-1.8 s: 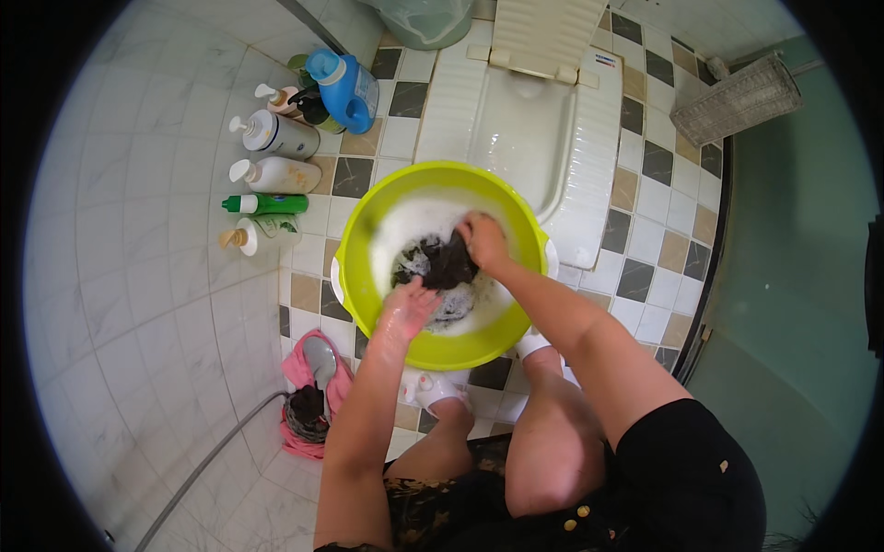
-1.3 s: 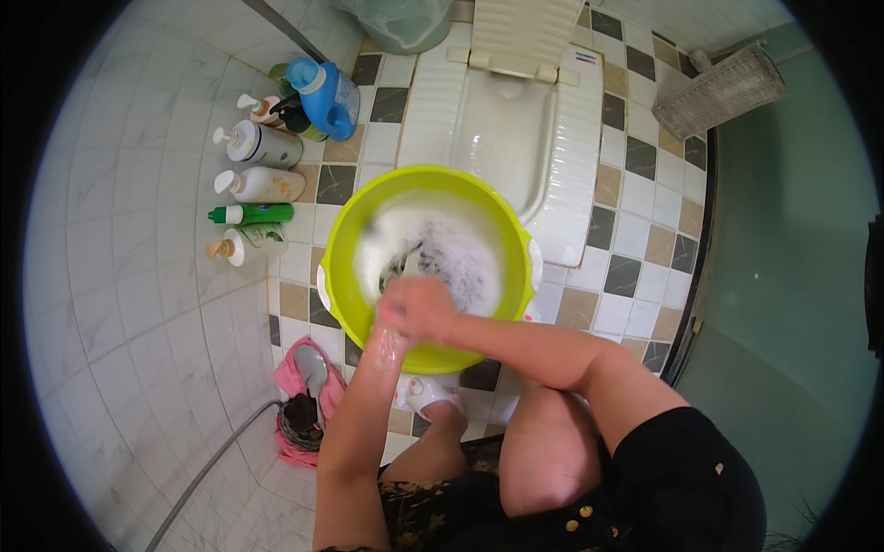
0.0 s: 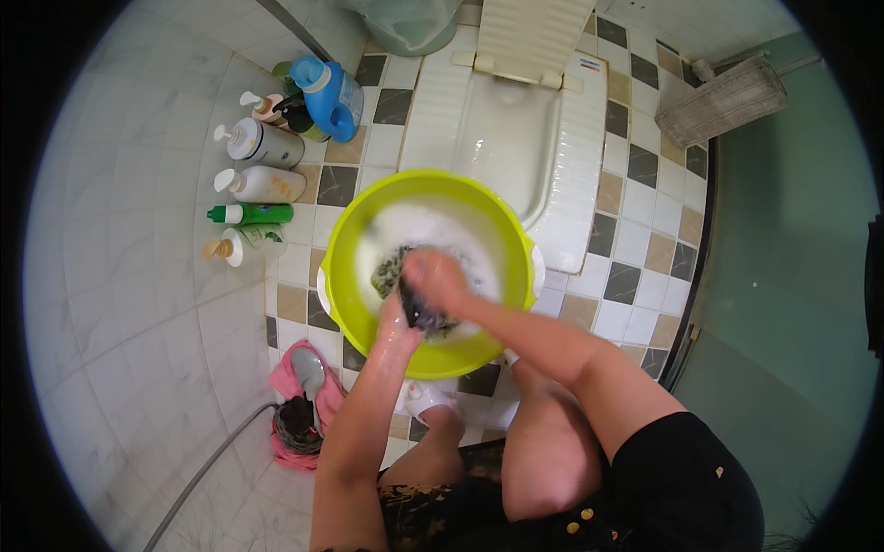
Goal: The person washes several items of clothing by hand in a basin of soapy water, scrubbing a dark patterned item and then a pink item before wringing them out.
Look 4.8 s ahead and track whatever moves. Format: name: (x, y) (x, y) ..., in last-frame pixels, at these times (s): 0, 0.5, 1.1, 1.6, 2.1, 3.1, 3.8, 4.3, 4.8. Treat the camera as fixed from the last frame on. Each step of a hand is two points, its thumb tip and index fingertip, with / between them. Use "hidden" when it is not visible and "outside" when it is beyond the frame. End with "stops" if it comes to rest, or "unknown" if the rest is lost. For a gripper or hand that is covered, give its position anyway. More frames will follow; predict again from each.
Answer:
dark patterned garment: (417, 293) (408, 290) (418, 289) (403, 293) (419, 297) (401, 303) (420, 291) (419, 264) (431, 302)
left hand: (400, 272)/(418, 270) (372, 275)/(414, 280) (398, 283)/(406, 281) (384, 280)/(412, 282) (407, 283)/(412, 278) (393, 285)/(403, 277) (412, 278)/(431, 274) (387, 273)/(410, 276) (427, 282)/(442, 275)
right hand: (407, 268)/(415, 273) (378, 358)/(381, 354) (417, 255)/(428, 256) (380, 369)/(386, 362) (410, 258)/(422, 264) (391, 287)/(394, 286) (412, 285)/(421, 280) (441, 221)/(451, 221) (411, 282)/(420, 282)

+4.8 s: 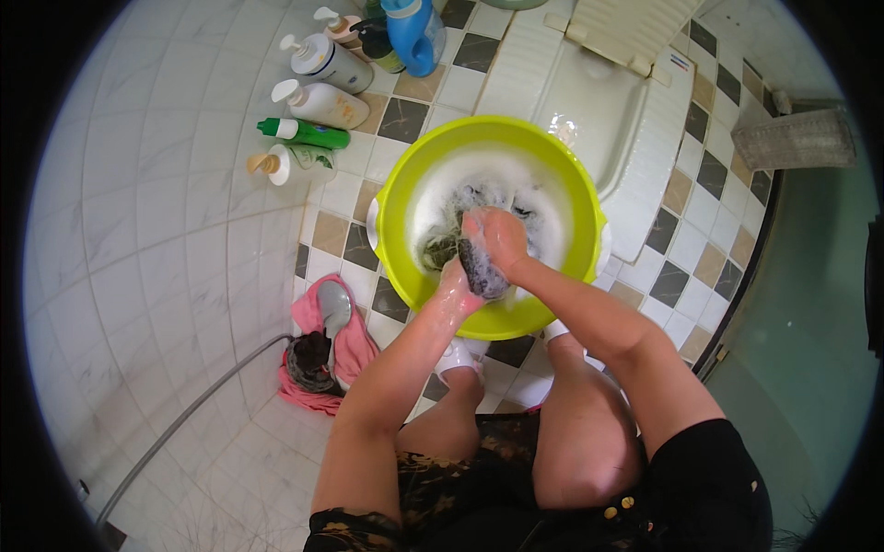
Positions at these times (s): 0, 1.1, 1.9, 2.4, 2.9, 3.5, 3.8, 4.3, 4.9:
dark patterned garment: (475, 259) (457, 235) (454, 245) (473, 235) (454, 234) (473, 213) (458, 248) (483, 250) (440, 267)
left hand: (472, 238)/(489, 233) (439, 224)/(461, 225) (438, 230)/(461, 237) (451, 225)/(465, 224) (443, 235)/(461, 239) (434, 221)/(458, 233) (441, 238)/(457, 237) (529, 280)/(527, 262) (421, 224)/(458, 219)
right hand: (461, 235)/(469, 236) (431, 264)/(437, 261) (430, 294)/(440, 293) (488, 197)/(496, 198) (431, 273)/(442, 272) (506, 183)/(518, 181) (423, 315)/(428, 307) (481, 253)/(495, 221) (414, 346)/(412, 328)

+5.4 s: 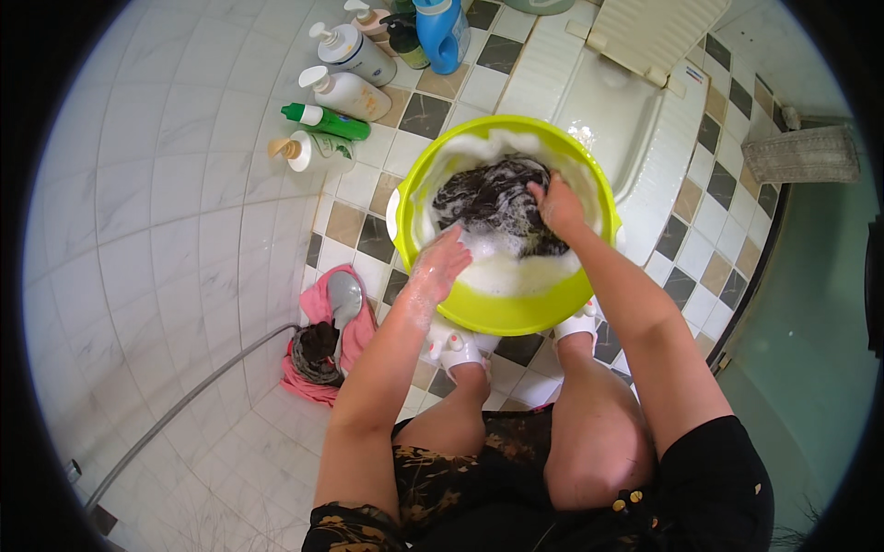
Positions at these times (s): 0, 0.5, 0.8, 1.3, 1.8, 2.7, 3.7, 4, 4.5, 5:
dark patterned garment: (495, 204) (488, 227) (482, 240) (477, 236) (495, 240) (477, 238) (481, 237) (489, 231) (514, 258) (499, 233)
left hand: (452, 228)/(454, 235) (484, 215)/(501, 214) (473, 231)/(484, 230) (451, 217)/(476, 223) (477, 227)/(489, 230) (464, 227)/(480, 229) (467, 230)/(483, 234) (462, 225)/(483, 241) (501, 254)/(498, 258) (458, 217)/(502, 227)
right hand: (535, 183)/(551, 173) (490, 217)/(497, 216) (485, 216)/(488, 216) (437, 303)/(444, 293) (497, 213)/(503, 214) (472, 246)/(482, 243) (476, 245)/(490, 255) (511, 222)/(522, 227) (514, 230)/(515, 238) (498, 256)/(491, 224)

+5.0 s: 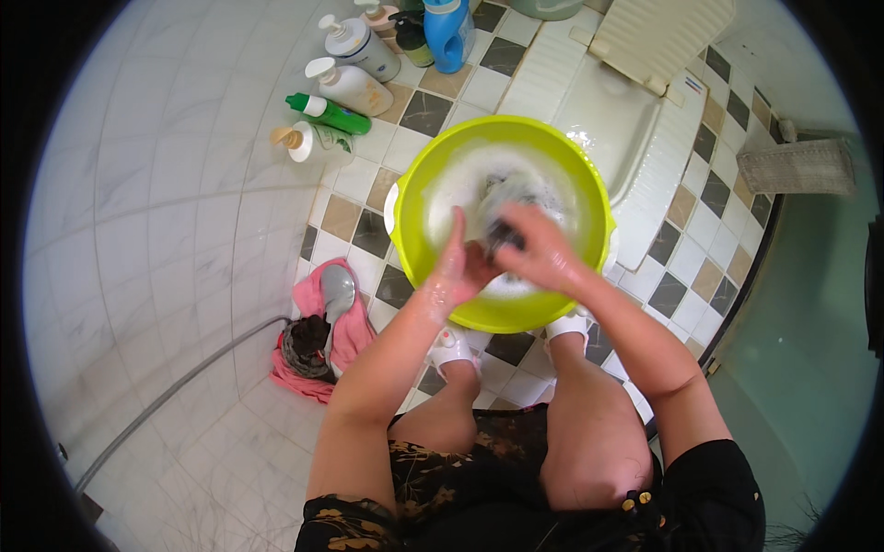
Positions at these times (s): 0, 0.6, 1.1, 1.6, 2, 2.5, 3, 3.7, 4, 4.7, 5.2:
dark patterned garment: (506, 228) (438, 278) (417, 270) (483, 228) (466, 231) (477, 244) (473, 216) (485, 242) (470, 214) (483, 244) (466, 243)
left hand: (466, 210)/(508, 223) (406, 266)/(399, 238) (365, 290)/(365, 249) (443, 219)/(443, 216) (444, 205)/(477, 220) (474, 209)/(502, 208) (448, 214)/(462, 234) (464, 226)/(477, 221) (446, 210)/(476, 221) (464, 222)/(479, 222) (448, 205)/(482, 212)
right hand: (504, 250)/(499, 218) (479, 380)/(471, 312) (477, 357)/(463, 309) (513, 225)/(526, 204) (463, 298)/(460, 277) (440, 285)/(455, 281) (491, 218)/(498, 213) (476, 201)/(484, 211) (485, 226)/(490, 216) (479, 207)/(486, 209) (432, 299)/(448, 292)

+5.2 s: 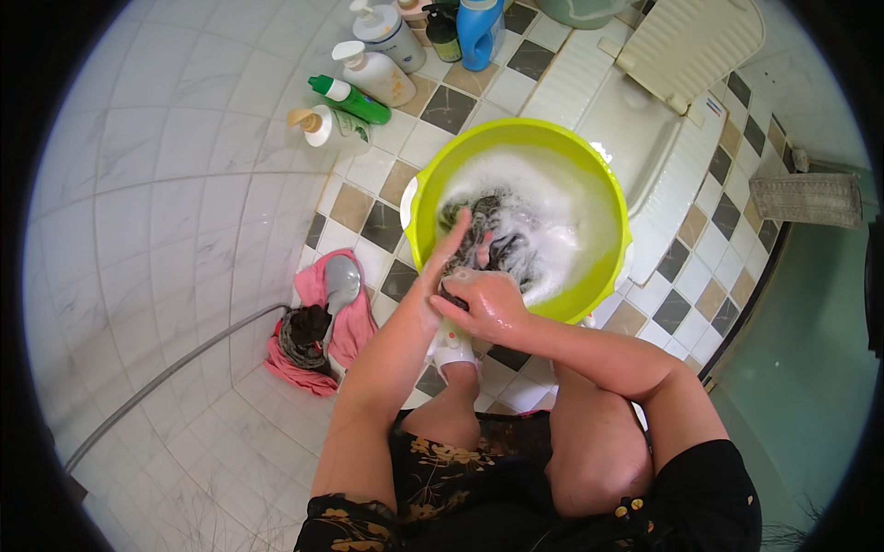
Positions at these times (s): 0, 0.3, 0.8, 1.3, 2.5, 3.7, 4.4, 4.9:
dark patterned garment: (477, 246) (496, 226) (482, 216) (515, 255) (485, 252) (462, 253) (472, 249) (476, 226)
left hand: (460, 205)/(493, 215) (475, 214)/(504, 216) (453, 212)/(478, 227) (502, 232)/(490, 232) (482, 221)/(508, 221) (462, 213)/(484, 208) (471, 219)/(495, 222) (438, 210)/(464, 213)
right hand: (440, 302)/(456, 295) (461, 252)/(474, 254) (495, 226)/(501, 222) (520, 229)/(525, 233) (475, 240)/(487, 240) (447, 248)/(459, 244) (453, 259)/(467, 255) (464, 251)/(470, 244)

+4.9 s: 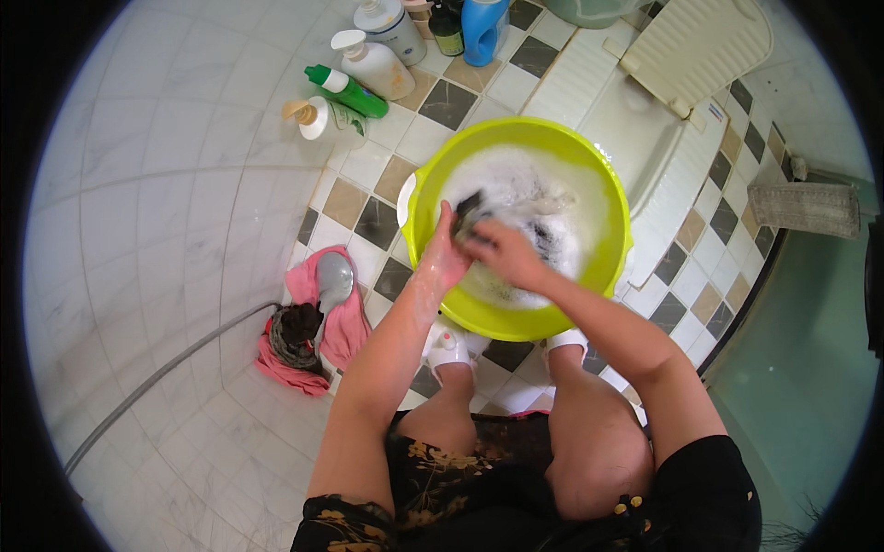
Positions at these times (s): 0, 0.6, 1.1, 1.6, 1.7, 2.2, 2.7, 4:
dark patterned garment: (483, 224) (522, 208) (543, 220) (636, 258) (608, 305) (565, 415) (596, 515) (512, 145)
left hand: (445, 205)/(470, 209) (467, 223)/(459, 217) (550, 278)/(542, 265) (469, 297)/(470, 254) (449, 348)/(461, 293) (591, 411)/(627, 321) unknown
right hand: (470, 248)/(477, 241) (562, 191)/(570, 182) (578, 221)/(573, 172) unknown

